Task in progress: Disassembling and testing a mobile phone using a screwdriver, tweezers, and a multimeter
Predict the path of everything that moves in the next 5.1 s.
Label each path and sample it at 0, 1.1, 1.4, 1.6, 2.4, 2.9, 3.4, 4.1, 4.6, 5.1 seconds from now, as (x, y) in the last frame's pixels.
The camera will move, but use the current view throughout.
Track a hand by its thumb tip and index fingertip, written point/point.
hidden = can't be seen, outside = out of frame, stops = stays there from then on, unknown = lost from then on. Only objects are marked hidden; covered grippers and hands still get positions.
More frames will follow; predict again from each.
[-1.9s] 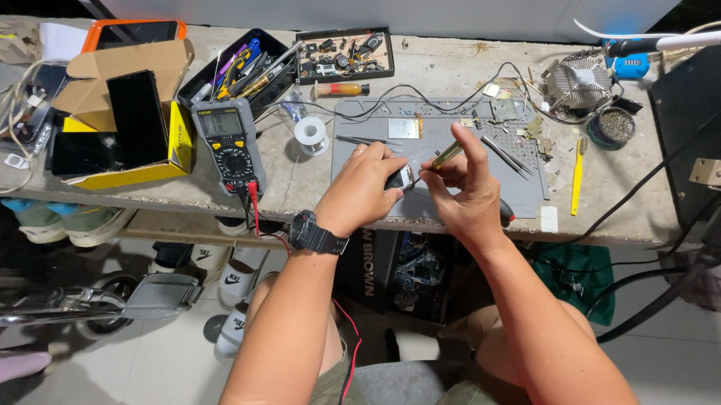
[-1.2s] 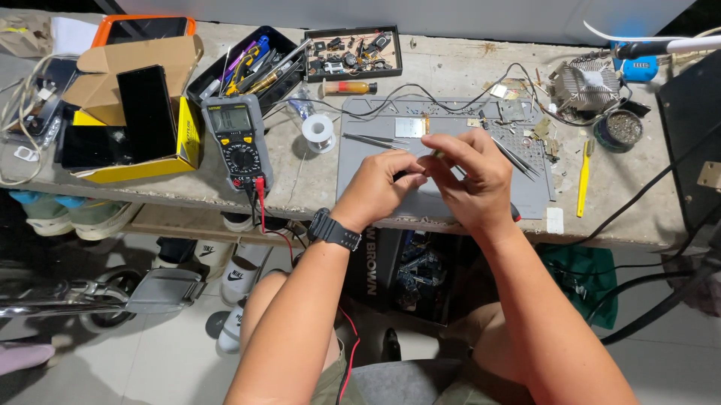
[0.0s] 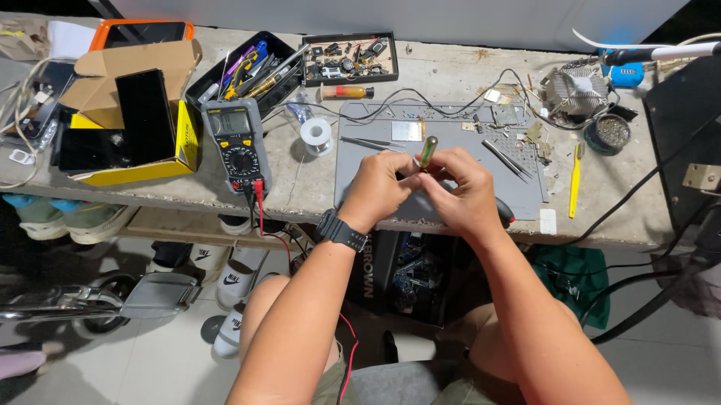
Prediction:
small silver keypad phone: (400, 178) (400, 181) (402, 182) (402, 181) (388, 179) (380, 178) (380, 178) (387, 181) (411, 179) (411, 179)
green-handled screwdriver: (426, 159) (430, 160) (426, 164) (447, 153) (587, 139) (591, 147) (583, 148) (450, 159) (449, 159) (441, 163)
left hand: (426, 181)/(415, 183) (415, 189)/(412, 187) (415, 183)/(412, 186) (413, 188)/(412, 188) (415, 178)/(405, 183) (476, 162)/(469, 164) (466, 148)/(459, 149) (374, 202)/(381, 162) (405, 194)/(410, 164) (406, 196)/(409, 175)
right hand: (417, 173)/(419, 158) (424, 174)/(422, 159) (419, 175)/(420, 157) (434, 172)/(442, 137) (545, 152)/(583, 124) (554, 159)/(587, 131) (547, 160)/(579, 129) (434, 175)/(481, 117) (435, 174)/(473, 123) (433, 176)/(456, 127)

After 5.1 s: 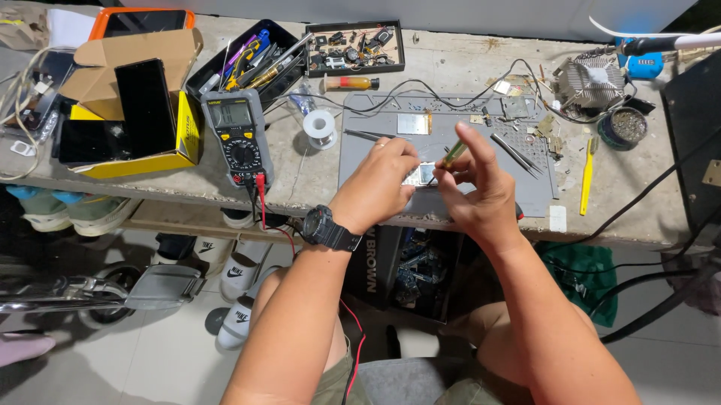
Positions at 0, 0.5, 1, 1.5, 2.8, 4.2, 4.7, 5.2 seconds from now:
small silver keypad phone: (417, 174) (431, 180) (430, 180) hidden hidden (435, 175) (417, 172) (417, 172)
green-handled screwdriver: (448, 159) (448, 161) (443, 158) (437, 161) (439, 161) (586, 119) (579, 134) (553, 136)
left hand: (411, 192)/(415, 171) (431, 182)/(436, 183) (433, 183)/(424, 184) (430, 182)/(415, 188) (426, 189)/(413, 188) (447, 173)/(436, 175) (492, 154)/(492, 152) (398, 144)/(415, 140)
right hand: (439, 172)/(465, 121) (441, 160)/(447, 142) (438, 161)/(437, 136) (429, 175)/(428, 158) (436, 176)/(430, 148) (548, 140)/(573, 110) (559, 166)/(577, 135) (525, 159)/(536, 136)

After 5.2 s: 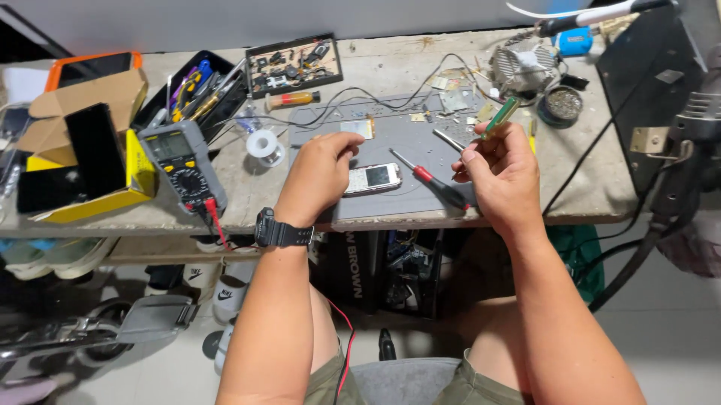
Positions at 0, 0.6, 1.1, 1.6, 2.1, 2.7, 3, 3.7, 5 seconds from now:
green-handled screwdriver: (491, 126) (389, 160) (376, 161) (373, 162) (376, 161) (371, 164) (358, 170) (356, 165) (346, 170)
left hand: (347, 154)/(363, 147) (352, 200)/(358, 171) (354, 194)/(360, 183) (350, 192)/(358, 184) (351, 191)/(357, 186) (349, 192)/(356, 190) (352, 191)/(356, 187) (361, 189)/(358, 190) (365, 189)/(355, 193)
right hand: (469, 152)/(476, 129) (375, 181)/(412, 116) (365, 179)/(388, 125) (363, 178)/(383, 127) (367, 177)/(390, 125) (364, 178)/(382, 128) (352, 170)/(348, 146) (358, 165)/(342, 149) (351, 171)/(329, 152)

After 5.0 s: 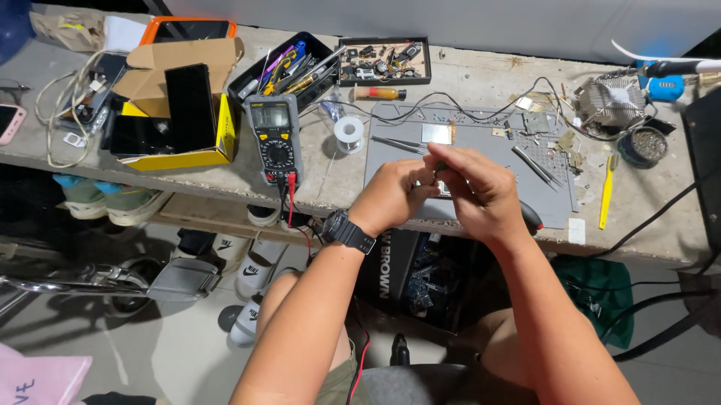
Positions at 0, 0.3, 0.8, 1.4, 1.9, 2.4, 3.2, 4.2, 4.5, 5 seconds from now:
small silver keypad phone: (444, 188) (446, 187) (449, 185) (448, 191) (447, 188) (449, 185) (449, 187) (442, 187) (447, 186) (475, 188)
green-handled screwdriver: (438, 168) (441, 170) (446, 167) (439, 168) (439, 169) (440, 169) (443, 165) (462, 164) (512, 143) (577, 166)
left hand: (439, 190)/(428, 193) (440, 190)/(430, 191) (444, 193)/(431, 190) (443, 192)/(430, 193) (441, 190)/(425, 190) (442, 191)/(425, 189) (440, 190)/(433, 191) (416, 195)/(420, 190) (423, 197)/(419, 195) (433, 193)/(419, 198)
right hand: (438, 170)/(429, 147) (448, 165)/(437, 148) (447, 164)/(440, 143) (439, 171)/(429, 146) (445, 166)/(428, 142) (436, 171)/(424, 145) (436, 180)/(436, 139) (443, 179)/(456, 140) (495, 159)/(507, 126) (573, 189)/(582, 162)

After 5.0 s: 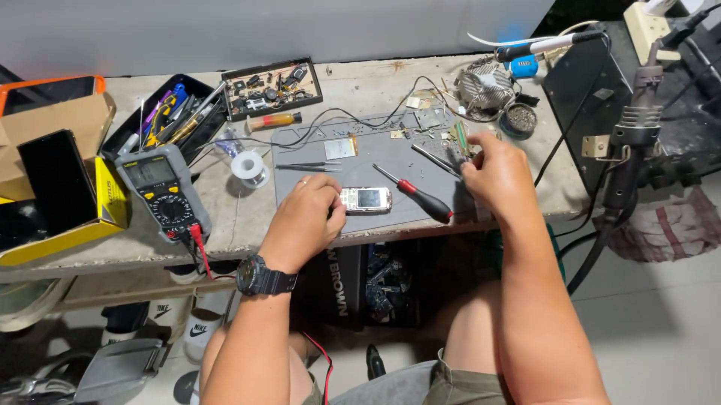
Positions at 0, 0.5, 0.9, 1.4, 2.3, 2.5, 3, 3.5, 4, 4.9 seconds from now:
small silver keypad phone: (362, 200) (348, 202) (348, 202) (348, 202) (348, 202) (348, 202) (339, 207) (328, 206) (272, 175) (311, 174)
green-handled screwdriver: (464, 149) (470, 163) stops
left hand: (342, 207)/(331, 215) (368, 189)/(362, 195) (404, 166)/(399, 168) (382, 168)/(385, 167) (339, 184)/(344, 182) (339, 185)/(344, 182) (350, 212)/(351, 182) (357, 205)/(350, 178) (277, 153)/(308, 140) (325, 162)/(319, 156)
right hand: (466, 169)/(468, 144) (474, 179)/(476, 158) (430, 178)/(421, 179) (434, 168)/(423, 171) (434, 167)/(409, 161) (436, 170)/(407, 164) (405, 190)/(394, 179) (400, 172)/(393, 158) (339, 201)/(329, 196) (457, 144)/(451, 133)

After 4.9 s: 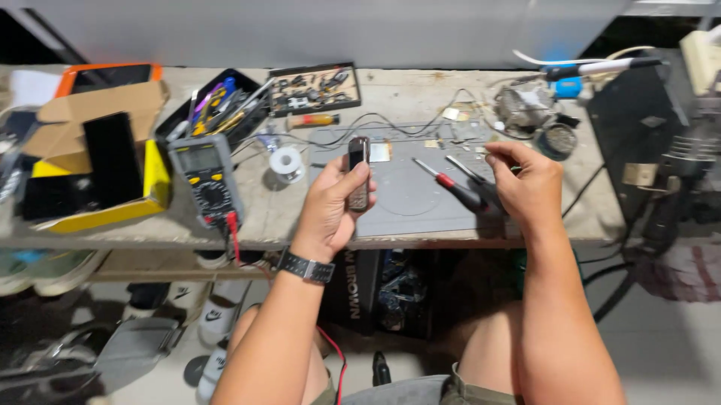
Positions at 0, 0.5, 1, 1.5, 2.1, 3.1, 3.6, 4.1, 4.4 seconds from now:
small silver keypad phone: (358, 174) (375, 173) (366, 175) (362, 178) (356, 178) (353, 174) (360, 178) stops
silver metal tweezers: (467, 170) (478, 157) (429, 183) (415, 190) (407, 192) (410, 188) (422, 180) stops
left hand: (363, 165)/(357, 158) (370, 188)/(365, 154) (371, 189)/(362, 154) (371, 188)/(363, 155) (370, 186)/(360, 154) (377, 188)/(362, 147) (380, 194)/(363, 150) stops
right hand: (494, 160)/(489, 149) (487, 164)/(482, 149) (412, 188)/(418, 176) (394, 192)/(404, 187) (391, 192)/(396, 188) (389, 189)/(397, 186) (400, 178)/(409, 175) stops

